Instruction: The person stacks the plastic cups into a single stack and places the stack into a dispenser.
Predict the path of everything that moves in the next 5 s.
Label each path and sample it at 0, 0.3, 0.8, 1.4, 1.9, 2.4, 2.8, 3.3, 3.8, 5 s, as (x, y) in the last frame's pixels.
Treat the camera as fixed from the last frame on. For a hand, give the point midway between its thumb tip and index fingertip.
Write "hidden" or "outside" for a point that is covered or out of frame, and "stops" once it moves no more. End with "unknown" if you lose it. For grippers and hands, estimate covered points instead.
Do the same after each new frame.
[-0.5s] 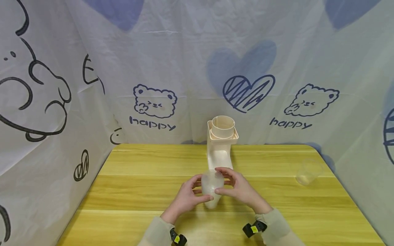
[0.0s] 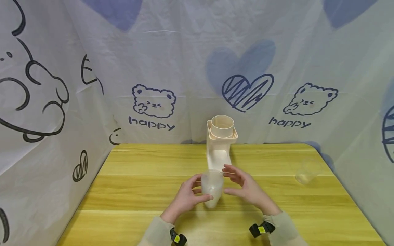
single clear plastic cup: (306, 173) (306, 173) (306, 173) (306, 173) (306, 173) (306, 173) (306, 173) (306, 173) (307, 173) (271, 170)
right hand: (221, 174) (232, 171) (262, 158) (293, 151) (299, 155) (302, 157) (304, 158) (306, 160) (304, 163) (265, 159)

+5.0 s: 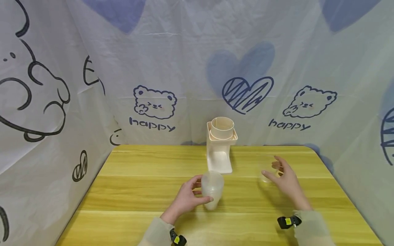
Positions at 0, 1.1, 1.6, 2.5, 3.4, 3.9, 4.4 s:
single clear plastic cup: (270, 172) (240, 166) (225, 166) (216, 171) (214, 179) (212, 182) hidden
right hand: (265, 160) (236, 158) (225, 159) (216, 165) (214, 173) (214, 175) (213, 177)

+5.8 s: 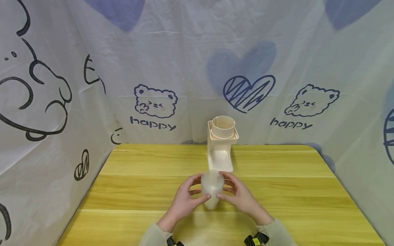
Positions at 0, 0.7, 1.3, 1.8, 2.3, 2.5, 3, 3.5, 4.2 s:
stack of clear plastic cups: (212, 189) (212, 189) (212, 189) (215, 181) (217, 166) (218, 161) (219, 148) (221, 139) (223, 121)
left hand: (205, 181) (206, 181) (206, 181) (208, 171) (209, 157) (209, 152) (211, 141) (213, 131) (214, 113)
right hand: (215, 179) (216, 180) (216, 179) (220, 170) (222, 156) (222, 151) (224, 139) (226, 129) (228, 110)

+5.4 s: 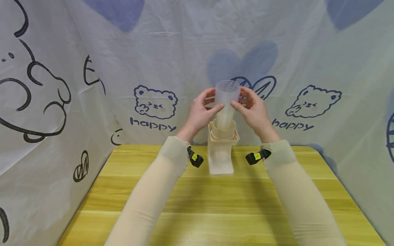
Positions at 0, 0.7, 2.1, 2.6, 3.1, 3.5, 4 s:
stack of clear plastic cups: (227, 105) (226, 111) (224, 123) (224, 124) stops
left hand: (218, 98) (218, 104) (216, 112) (216, 112) (216, 116) stops
right hand: (231, 96) (230, 103) (229, 114) (229, 113) (228, 117) (228, 119) (228, 120)

